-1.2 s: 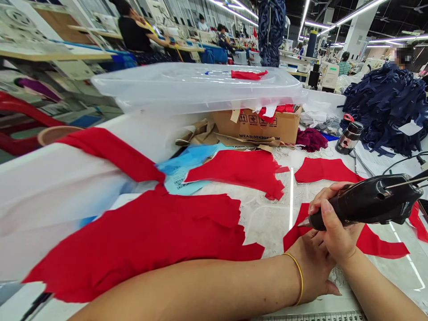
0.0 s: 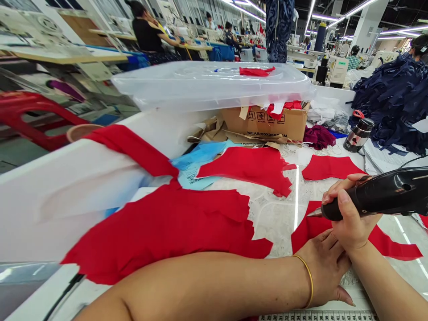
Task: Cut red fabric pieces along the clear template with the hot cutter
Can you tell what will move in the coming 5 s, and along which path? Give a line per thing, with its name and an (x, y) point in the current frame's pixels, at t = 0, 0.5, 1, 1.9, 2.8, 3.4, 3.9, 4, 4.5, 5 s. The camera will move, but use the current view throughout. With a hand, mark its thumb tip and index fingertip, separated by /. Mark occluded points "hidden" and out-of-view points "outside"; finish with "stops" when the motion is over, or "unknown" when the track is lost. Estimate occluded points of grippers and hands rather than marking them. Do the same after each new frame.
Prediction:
black hot cutter: (381, 194) (376, 192) (381, 183) (394, 195) (393, 202) (382, 230) (383, 212) (380, 221) (377, 233) (376, 233)
left hand: (358, 308)/(353, 249) (359, 305)/(354, 249) (360, 303)/(350, 242) (357, 282)/(353, 243) (322, 222)/(321, 218) (316, 222)/(319, 213) (317, 232)/(319, 218) (318, 230)/(319, 217) (322, 226)/(319, 219) (322, 225)/(319, 218)
right hand: (339, 190)/(350, 180) (330, 191)/(340, 185) (341, 178)/(354, 171) (364, 184)/(378, 177) (369, 192)/(383, 183) (349, 226)/(357, 206) (354, 210)/(360, 195) (349, 218)/(355, 200) (332, 236)/(339, 207) (333, 235)/(342, 209)

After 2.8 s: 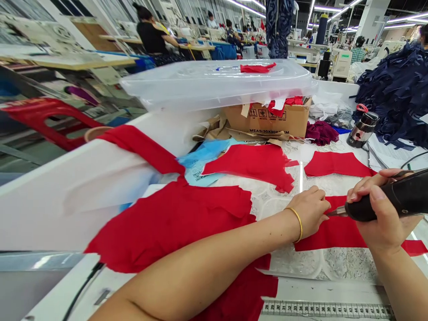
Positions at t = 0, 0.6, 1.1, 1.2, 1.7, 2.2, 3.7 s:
black hot cutter: (395, 196) (381, 223) (383, 206) (379, 214) (376, 226) (375, 226) (373, 223)
left hand: (324, 218)/(323, 213) (318, 217)/(321, 209) (319, 227)/(321, 213) (320, 225)/(321, 213) (324, 221)/(321, 214) (324, 220)/(322, 214) (319, 228)/(320, 213)
right hand: (369, 186)/(384, 176) (348, 219)/(357, 199) (353, 203)/(360, 188) (347, 212)/(354, 194) (331, 230)/(338, 201) (332, 229)/(341, 203) (329, 227)/(335, 202)

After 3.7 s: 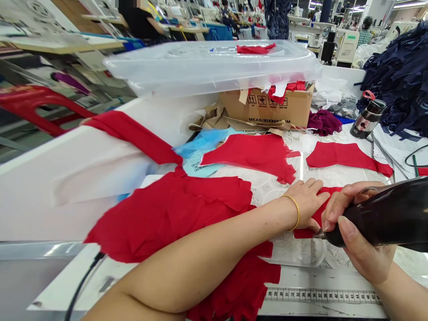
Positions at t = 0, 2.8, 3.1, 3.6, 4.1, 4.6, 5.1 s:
black hot cutter: (385, 215) hidden (392, 212) (425, 210) outside outside outside
left hand: (320, 218)/(322, 204) (321, 216)/(325, 202) (323, 216)/(326, 200) (330, 227)/(331, 208) (328, 216)/(335, 216) (325, 221)/(343, 226) (328, 224)/(348, 231)

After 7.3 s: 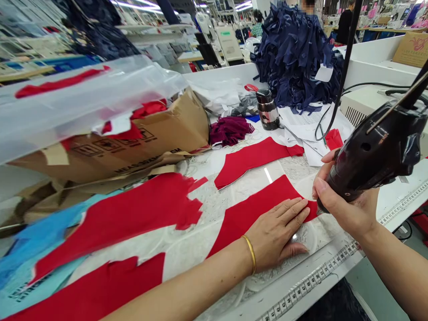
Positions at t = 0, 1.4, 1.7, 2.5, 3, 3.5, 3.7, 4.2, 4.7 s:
black hot cutter: (372, 153) (386, 142) (372, 141) (340, 139) (335, 137) (304, 146) stops
red fabric piece: (262, 210) (262, 210) (262, 210) (262, 210) (263, 223) (233, 238) (194, 258) outside outside
left hand: (310, 254)/(311, 213) (231, 230)/(261, 205) (178, 241)/(212, 218) (179, 269)/(206, 249) (217, 261)/(209, 266) (131, 250)/(126, 255) (62, 268)/(69, 268) outside outside
right hand: (311, 179)/(327, 172) (337, 164)/(352, 157) unknown

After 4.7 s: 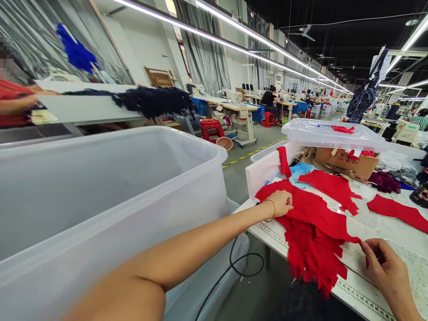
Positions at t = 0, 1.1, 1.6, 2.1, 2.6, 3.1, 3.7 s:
red fabric piece: (398, 211) (398, 211) (398, 211) (398, 211) (396, 211) (404, 215) (411, 273)
left hand: (295, 204)/(293, 199) (330, 205)/(328, 206) (367, 211)/(367, 205) (363, 208)/(362, 204) (363, 209)/(362, 205) (379, 223)/(377, 227) (391, 225)/(367, 227)
right hand: (362, 241)/(364, 250) (384, 250)/(380, 244) (400, 240)/(398, 237) (405, 240)/(403, 240) (407, 240)/(404, 242) (399, 241)/(398, 226) outside

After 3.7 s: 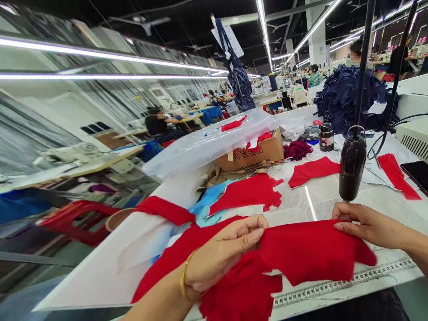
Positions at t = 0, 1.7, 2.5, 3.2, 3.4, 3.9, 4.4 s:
red fabric piece: (314, 250) (318, 234) (316, 259) (326, 244) (323, 239) (320, 232) (316, 234)
left hand: (268, 228)/(261, 239) (271, 262)/(281, 266) (264, 245)/(267, 260) (282, 239)/(287, 230) (282, 235)/(286, 225) (289, 241)/(293, 234) (294, 260)/(299, 260)
right hand: (331, 221)/(340, 228) (377, 236)/(369, 238) unknown

